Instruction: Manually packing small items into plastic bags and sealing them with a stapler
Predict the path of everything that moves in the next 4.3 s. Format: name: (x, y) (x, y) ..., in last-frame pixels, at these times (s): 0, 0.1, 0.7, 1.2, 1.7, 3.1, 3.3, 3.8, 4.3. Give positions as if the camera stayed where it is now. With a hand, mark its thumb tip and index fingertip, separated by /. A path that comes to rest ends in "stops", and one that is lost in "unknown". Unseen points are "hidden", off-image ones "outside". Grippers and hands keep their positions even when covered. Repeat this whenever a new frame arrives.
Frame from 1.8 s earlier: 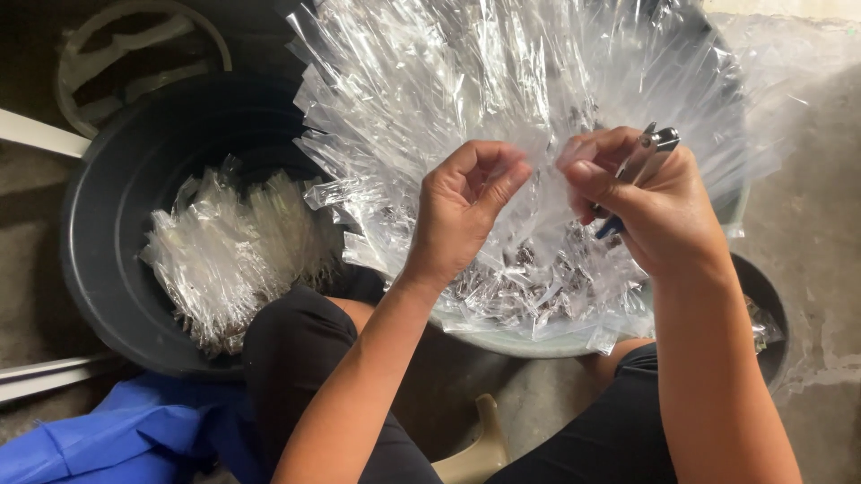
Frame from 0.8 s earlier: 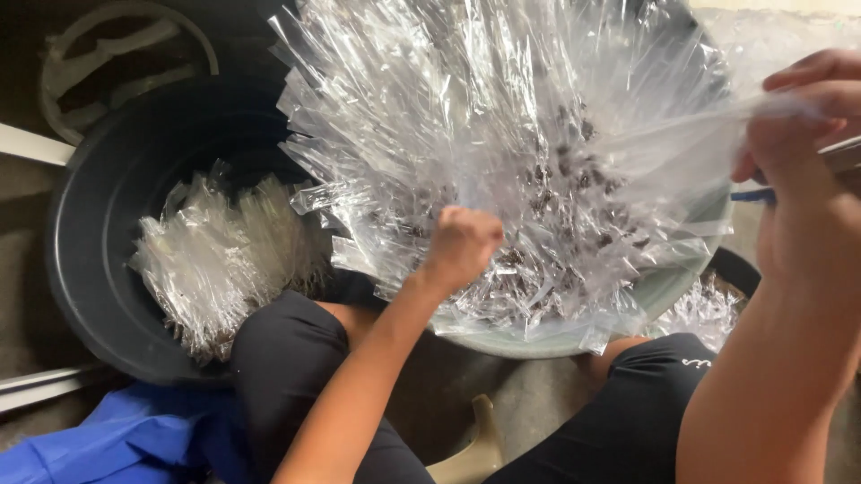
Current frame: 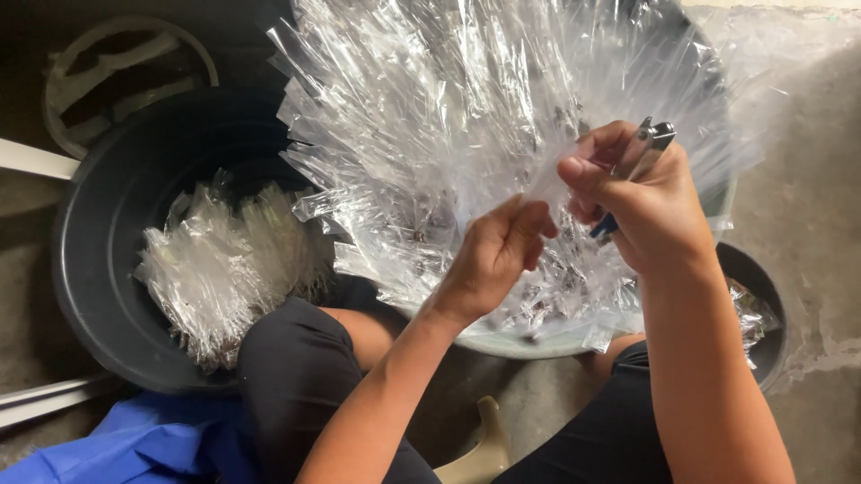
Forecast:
metal stapler with blue tip: (635, 172) (647, 159) (575, 169) (620, 152) (509, 167) (670, 152) (676, 148) (621, 175) (610, 175)
bunch of clear plastic bags: (541, 202) (530, 210) (521, 250) (403, 221) (242, 271) hidden hidden hidden hidden
bunch of clear plastic bags: hidden hidden hidden hidden hidden (573, 172) (576, 180) (535, 207) (529, 214)
left hand: (539, 212)/(551, 236) (533, 209)/(543, 245) (537, 243)/(546, 276) (373, 280)/(375, 263) (295, 297)/(254, 280) (553, 189)/(555, 157) (526, 179)/(542, 164) (518, 185)/(545, 177) (559, 241)/(555, 183)
right hand: (564, 167)/(581, 167) (597, 129)/(587, 99) (568, 116)/(556, 180) (634, 95)/(606, 138) (470, 174)/(485, 167) (608, 129)/(602, 105) (620, 122)/(632, 123) (555, 183)/(556, 189) (546, 184)/(552, 184)

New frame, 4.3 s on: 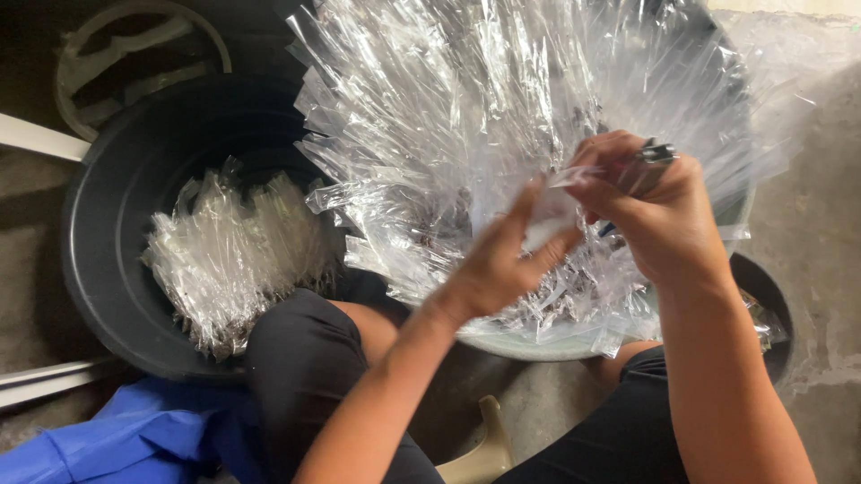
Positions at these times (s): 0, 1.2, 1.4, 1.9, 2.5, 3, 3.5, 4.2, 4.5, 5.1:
metal stapler with blue tip: (639, 179) (651, 190) (678, 165) (581, 182) (643, 153) (525, 158) (659, 160) (695, 151) (693, 152) (699, 166)
bunch of clear plastic bags: (552, 215) (556, 213) (552, 214) (523, 235) (154, 177) (215, 257) hidden hidden hidden hidden
bunch of clear plastic bags: hidden hidden hidden hidden hidden hidden (564, 171) (555, 187) (558, 176) (565, 190)
left hand: (580, 244)/(580, 184) (582, 235)/(573, 213) (559, 221)/(566, 258) (549, 242)/(552, 266) (186, 252)/(183, 249) (253, 275)/(221, 265) (444, 112)/(442, 125) (539, 108)/(531, 77) (542, 118)/(527, 89) (543, 124)/(537, 119)
right hand: (571, 185)/(578, 186) (577, 196)/(588, 190) (628, 138)/(614, 107) (584, 126)/(559, 180) (619, 114)/(620, 130) (500, 172)/(506, 168) (601, 146)/(605, 151) (618, 133)/(623, 128) (608, 147)/(619, 115) (612, 170)/(619, 151)

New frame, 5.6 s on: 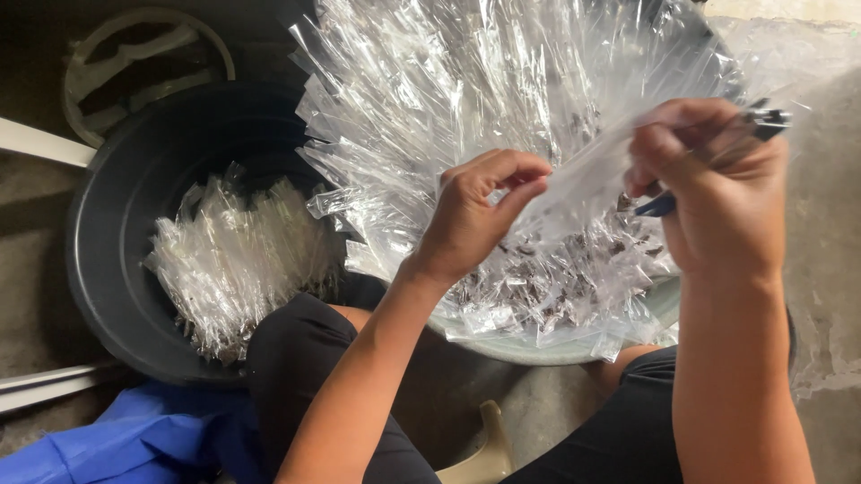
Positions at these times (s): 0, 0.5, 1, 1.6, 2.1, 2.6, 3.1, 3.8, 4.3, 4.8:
metal stapler with blue tip: (716, 156) (749, 162) (742, 164) (617, 190) (569, 200) (650, 158) (635, 208) (572, 247) (545, 157) (497, 102)
bunch of clear plastic bags: (579, 186) (619, 181) (602, 180) (526, 232) (504, 201) (524, 251) (226, 266) (234, 248) hidden hidden
left hand: (548, 184)/(554, 177) (602, 214)/(609, 220) (394, 208)/(408, 210) (501, 232)/(540, 200) (503, 205)/(508, 243) (481, 314)/(457, 328) (291, 287)/(214, 286) (322, 285)/(260, 253) (310, 248)/(318, 224) (396, 136)/(396, 145)
right hand: (644, 136)/(655, 133) (659, 148)/(688, 130) (658, 156)/(683, 143) (548, 200)/(549, 198) (538, 168)/(521, 162) (653, 106)/(641, 153) (635, 167)/(630, 177) (548, 215)/(550, 232) (518, 164)/(521, 158) (475, 115)/(475, 113)

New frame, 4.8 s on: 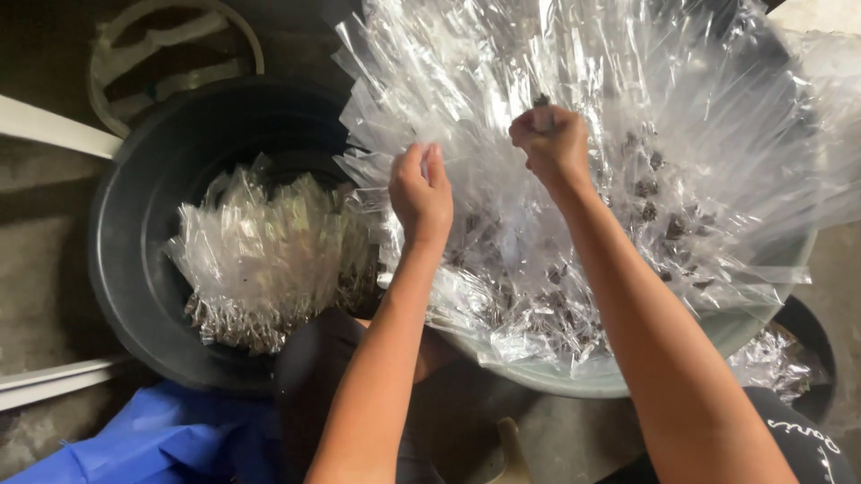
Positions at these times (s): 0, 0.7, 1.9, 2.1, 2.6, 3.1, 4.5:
metal stapler with blue tip: (543, 116) (763, 237) (706, 237) (670, 244) (726, 203) (648, 214) (623, 122)
bunch of clear plastic bags: hidden (632, 234) (596, 256) (587, 268) (593, 246) (587, 273) hidden
left hand: (435, 147)/(434, 156) (607, 204)/(593, 175) (556, 236)/(577, 228) (589, 259)/(610, 250) (593, 263)/(594, 298) (594, 285)/(584, 316) (488, 140)/(442, 127)
right hand: (518, 128)/(518, 126) (673, 222)/(672, 217) (628, 256)/(605, 217) (596, 265)/(586, 251) (674, 176)/(669, 139) (667, 152)/(624, 215) (574, 115)/(574, 113)

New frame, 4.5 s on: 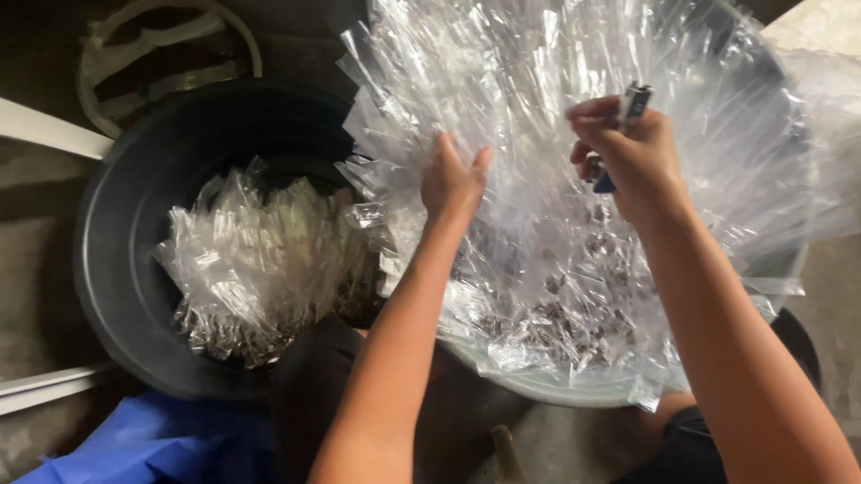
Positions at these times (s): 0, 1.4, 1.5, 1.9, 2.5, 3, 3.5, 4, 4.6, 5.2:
metal stapler with blue tip: (622, 132) (770, 229) (718, 235) (672, 225) (680, 234) outside (664, 243) (716, 229) (719, 214) (634, 215)
bunch of clear plastic bags: hidden (609, 250) (596, 251) (584, 257) (586, 272) (669, 285) (588, 288) (600, 257) (582, 257) (571, 282)
left hand: (486, 147)/(439, 132) (563, 197)/(589, 189) (570, 202)/(597, 199) (565, 195)/(593, 164) (584, 252)/(572, 274) (453, 169)/(513, 156) (601, 283)/(573, 147) (554, 237)/(561, 217) (587, 267)/(594, 299) (600, 305)/(594, 329)
right hand: (574, 124)/(573, 122) (679, 241)/(674, 229) (634, 254)/(608, 208) (599, 239)/(590, 205) (603, 258)/(582, 216) (780, 288)/(778, 276) (585, 251)/(584, 257) (636, 239)/(619, 171) (653, 194)/(656, 163) (627, 163)/(611, 225)

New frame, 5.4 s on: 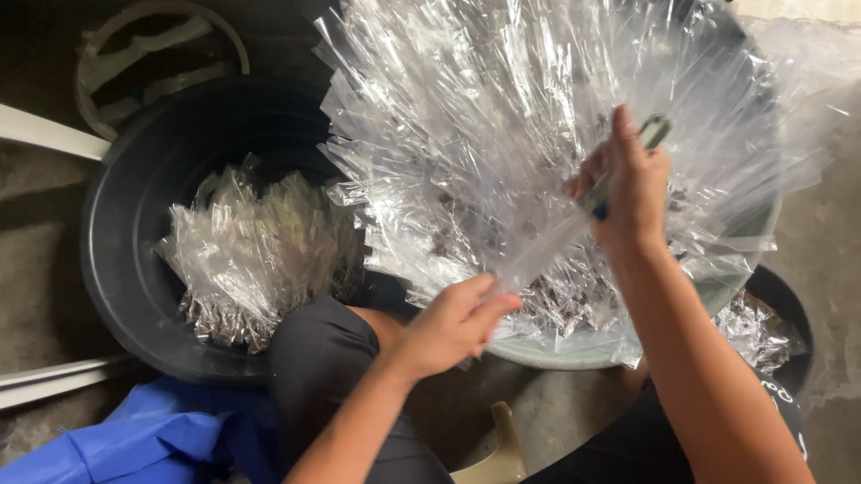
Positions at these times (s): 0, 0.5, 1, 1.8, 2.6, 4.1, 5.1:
metal stapler with blue tip: (626, 164) (671, 153) (735, 137) (680, 165) (830, 157) (778, 146) (646, 162)
bunch of clear plastic bags: (538, 253) (252, 262) hidden hidden hidden hidden hidden
bunch of clear plastic bags: hidden hidden (581, 129) (573, 175) (653, 187) (612, 181) (560, 199)
left hand: (514, 300)/(499, 319) (290, 297)/(256, 289) (430, 143)/(407, 127) (571, 186)/(588, 179) (539, 252)/(541, 256) (554, 243)/(546, 230) (570, 207)/(560, 232)
right hand: (622, 106)/(604, 166) (484, 212)/(469, 184) (669, 103)/(681, 112) (606, 158)/(605, 152) (729, 146)/(752, 137) (695, 138)/(709, 135) (663, 117)/(591, 132)

